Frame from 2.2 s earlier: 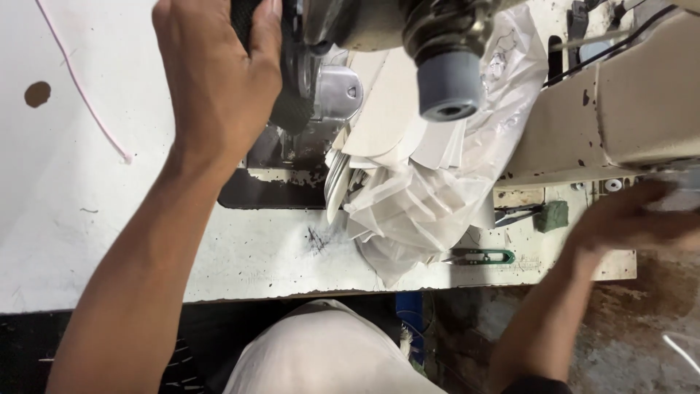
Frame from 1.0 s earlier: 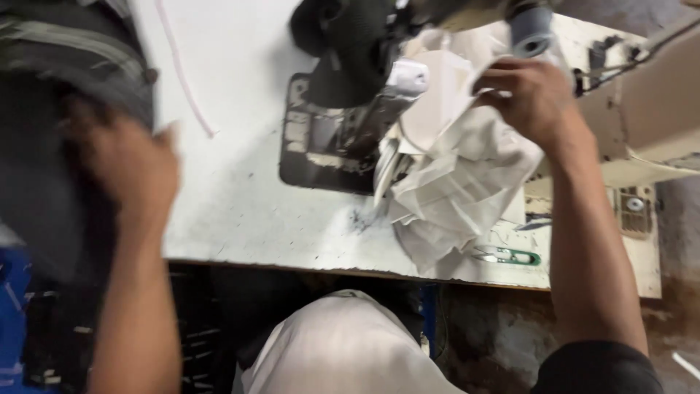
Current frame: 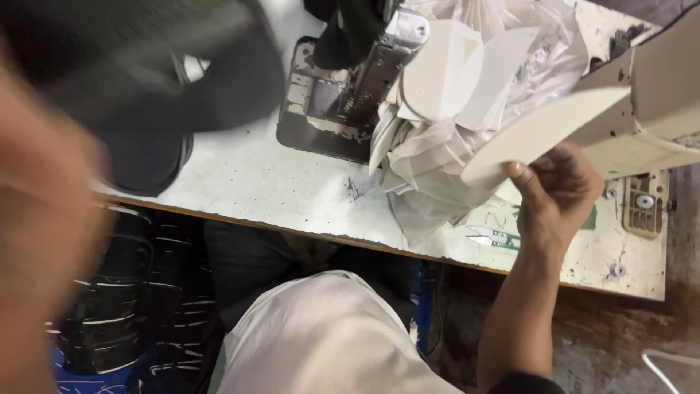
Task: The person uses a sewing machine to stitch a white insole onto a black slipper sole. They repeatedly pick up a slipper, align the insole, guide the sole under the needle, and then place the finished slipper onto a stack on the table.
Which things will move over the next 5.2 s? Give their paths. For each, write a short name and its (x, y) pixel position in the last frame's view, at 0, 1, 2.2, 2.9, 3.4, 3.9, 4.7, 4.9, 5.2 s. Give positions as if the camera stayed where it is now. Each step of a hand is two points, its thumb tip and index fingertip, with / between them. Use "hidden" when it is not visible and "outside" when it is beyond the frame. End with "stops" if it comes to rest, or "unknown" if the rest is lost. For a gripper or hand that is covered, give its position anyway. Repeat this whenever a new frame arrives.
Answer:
black shoe upper: (150, 119) (215, 125) (363, 97) (339, 29) (356, 13) (364, 28) (339, 36) stops
black shoe upper: (142, 162) (142, 162) (142, 162) (142, 162) (142, 162) (142, 162) (232, 143) (250, 139) (276, 134)
white insole piece: (541, 131) (241, 96) hidden hidden hidden hidden hidden hidden hidden
white insole piece: hidden hidden hidden hidden hidden hidden (434, 53) (442, 45) (506, 86)
right hand: (510, 164)/(526, 153) (271, 142)/(266, 130) (397, 131)/(408, 77) (370, 69)/(401, 53) unknown

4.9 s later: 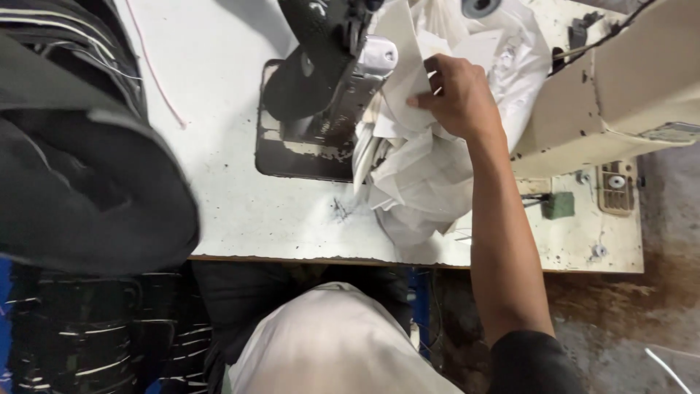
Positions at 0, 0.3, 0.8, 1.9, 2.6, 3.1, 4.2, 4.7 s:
black shoe upper: (223, 167) (257, 167) (187, 143) (218, 170) (346, 136) (308, 98) (335, 62) (329, 64)
white insole piece: (405, 66) (467, 99) (359, 153) (239, 159) hidden hidden hidden hidden
right hand: (411, 105)/(422, 75) (454, 113)/(458, 105) (376, 177)/(377, 152) (253, 208)/(249, 177) (375, 154)/(376, 105) (346, 122)/(370, 99) (598, 137)/(636, 151) unknown

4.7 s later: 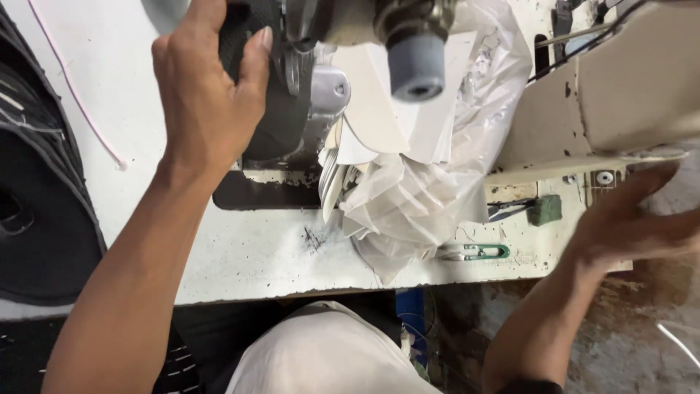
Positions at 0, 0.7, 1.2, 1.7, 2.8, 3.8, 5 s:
black shoe upper: (42, 219) (19, 180) outside (155, 150) (178, 221) (272, 129) (280, 61)
white insole piece: hidden (383, 94) (498, 72) (376, 167) (181, 200) hidden hidden
left hand: (259, 30)/(251, 7) outside (64, 241)/(59, 225) (167, 228)/(158, 217) (129, 240)/(66, 193) (266, 86)/outside (285, 29)/outside

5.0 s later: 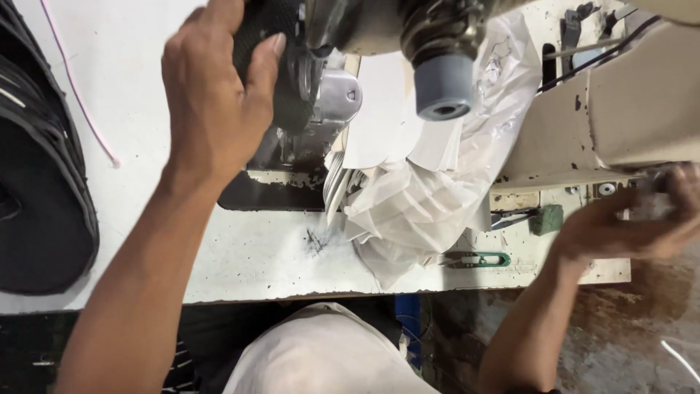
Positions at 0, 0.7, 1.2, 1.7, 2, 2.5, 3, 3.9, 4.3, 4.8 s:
black shoe upper: (276, 71) (274, 54) (274, 54) (274, 54) (274, 54) (274, 54) (274, 54) (274, 54) (274, 54) hidden
black shoe upper: (42, 208) (9, 167) (4, 176) (196, 186) (197, 177) (135, 211) (152, 230) (309, 170) (273, 140) (262, 102)
white insole piece: hidden (391, 68) (376, 104) (402, 81) (411, 129) (212, 198) (135, 206) hidden hidden hidden
left hand: (279, 43)/(269, 3) outside outside (145, 311)/(132, 288) (226, 266)/(223, 242) (123, 271)/(109, 248) (134, 278)/(116, 281) (294, 134)/(285, 89) (260, 105)/(224, 14) (269, 113)/(260, 46)
right hand: (654, 196)/(682, 178) (354, 116)/(384, 104) (375, 125)/(371, 84) (422, 103)/(419, 71) (425, 151)/(432, 129) (251, 215)/(255, 203) (198, 263)/(182, 255) (346, 202)/(339, 139) (311, 188)/(334, 149) (301, 154)/(326, 139)

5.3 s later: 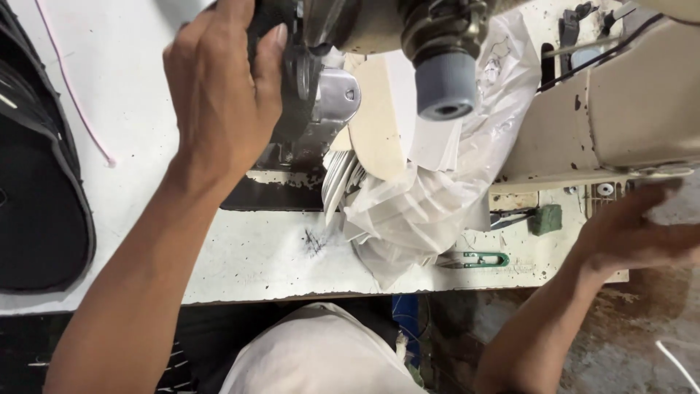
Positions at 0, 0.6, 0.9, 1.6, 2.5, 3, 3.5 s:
black shoe upper: (279, 71) (280, 61) (275, 85) stops
black shoe upper: (38, 208) (38, 208) (7, 180) (188, 173) (134, 235) (173, 222) (295, 169)
white insole piece: (377, 120) (358, 88) (375, 95) (491, 86) (149, 221) (166, 219) hidden
left hand: (276, 38)/outside (250, 53)/outside outside (217, 286)/(204, 273) (112, 287)/(91, 275) (105, 257)/(47, 219) (277, 134)/(264, 90)
right hand: (662, 178)/outside (347, 142)/(369, 90) (360, 149)/(378, 95) (466, 128)/(479, 116) (184, 261)/(166, 245) (210, 279)/(181, 227) (335, 202)/(330, 142)

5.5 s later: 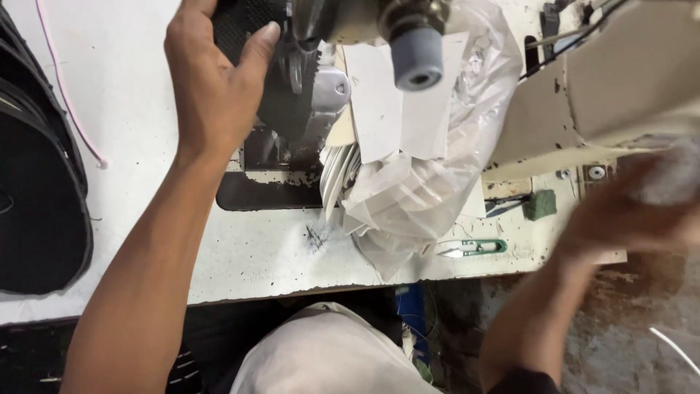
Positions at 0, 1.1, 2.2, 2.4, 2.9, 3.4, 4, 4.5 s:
black shoe upper: (273, 71) (299, 81) (299, 81) (299, 81) (299, 81) (299, 81) hidden hidden
black shoe upper: (38, 208) (49, 190) (143, 242) (152, 246) (213, 211) (314, 169) (254, 126) (268, 98)
white insole piece: (374, 104) (477, 85) (124, 227) (106, 232) hidden hidden hidden hidden
left hand: (277, 37)/(248, 1) outside (129, 293)/(106, 283) (129, 292)/(101, 283) (176, 234)/(131, 190) (311, 139)/(290, 92) (264, 168)/(221, 67) (283, 114)/(278, 57)

